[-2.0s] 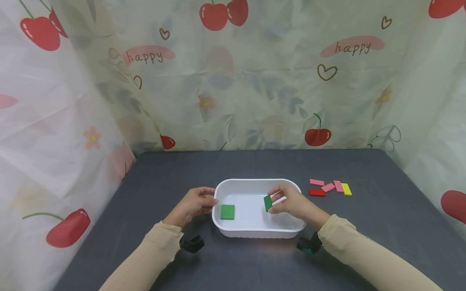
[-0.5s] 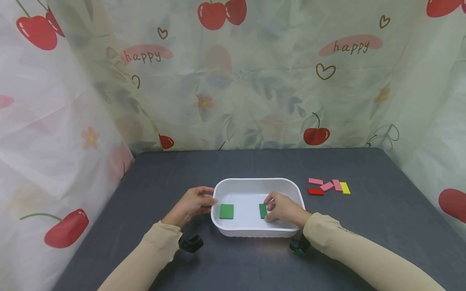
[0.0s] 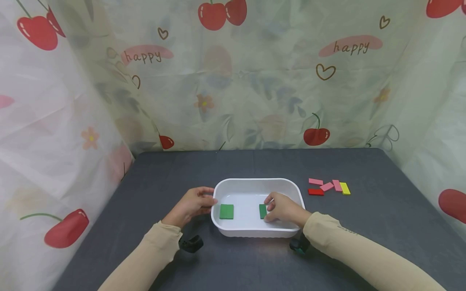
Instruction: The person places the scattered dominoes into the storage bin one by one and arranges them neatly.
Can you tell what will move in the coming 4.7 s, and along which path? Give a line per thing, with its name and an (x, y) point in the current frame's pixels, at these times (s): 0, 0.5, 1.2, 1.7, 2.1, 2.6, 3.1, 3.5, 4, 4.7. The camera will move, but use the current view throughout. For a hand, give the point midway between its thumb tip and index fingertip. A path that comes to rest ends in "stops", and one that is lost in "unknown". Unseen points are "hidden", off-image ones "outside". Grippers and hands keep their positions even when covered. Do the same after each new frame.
dark green domino: (263, 211) (263, 211) (253, 213) (245, 212) (240, 212) stops
right hand: (263, 209) (266, 211) (256, 212) (249, 211) (244, 211) (242, 211) (241, 211) (241, 210) (251, 197) (304, 161)

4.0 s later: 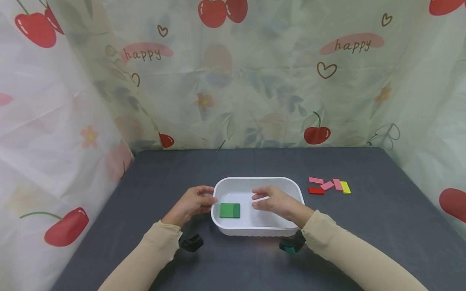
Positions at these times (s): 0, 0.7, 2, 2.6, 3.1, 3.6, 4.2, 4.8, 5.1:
right hand: (252, 196) (305, 160) (318, 190) (322, 196) (319, 198) (316, 190) (314, 193) (314, 192) (311, 182)

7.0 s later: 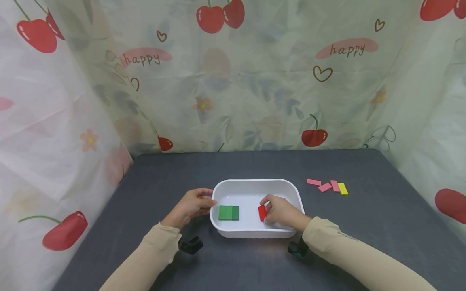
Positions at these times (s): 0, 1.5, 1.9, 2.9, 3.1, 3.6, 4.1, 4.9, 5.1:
red domino: (262, 213) (260, 213) (260, 213) (250, 214) (248, 214) (243, 213) stops
right hand: (262, 212) (263, 210) (264, 213) (254, 214) (252, 213) (248, 213) (246, 213) (255, 199) (269, 187)

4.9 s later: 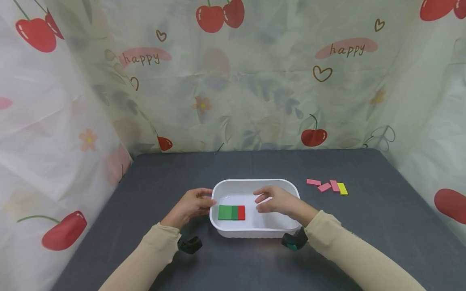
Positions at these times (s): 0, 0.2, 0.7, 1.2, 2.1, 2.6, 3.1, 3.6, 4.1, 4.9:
yellow domino: (343, 188) (343, 188) (343, 188) (343, 188) (342, 188) (342, 188) (343, 186) (341, 179) (318, 169) (279, 189)
right hand: (255, 199) (268, 187) (312, 164) (336, 171) (340, 185) (338, 188) (339, 187) (337, 179) (314, 169) (277, 188)

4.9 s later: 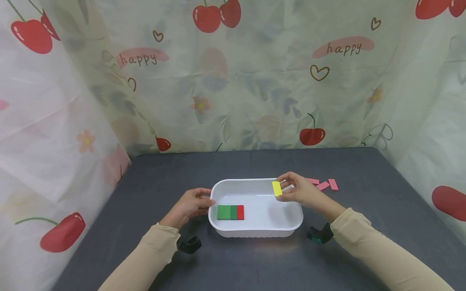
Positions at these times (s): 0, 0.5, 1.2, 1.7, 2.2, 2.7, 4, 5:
yellow domino: (277, 188) (267, 199) (262, 210) (262, 211) (261, 211) (261, 212) (260, 212) (250, 212)
right hand: (275, 187) (266, 198) (262, 209) (261, 210) (262, 211) (261, 211) (262, 213) (253, 213)

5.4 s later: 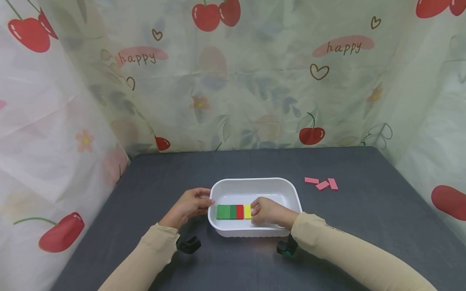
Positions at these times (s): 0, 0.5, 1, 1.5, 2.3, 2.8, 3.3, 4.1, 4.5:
pink domino: (333, 184) (333, 184) (333, 184) (333, 184) (333, 184) (333, 184) (333, 184) (317, 167) (298, 172)
right hand: (251, 212) (250, 213) (253, 201) (289, 163) (332, 172) (329, 181) (328, 183) (312, 166) (294, 171)

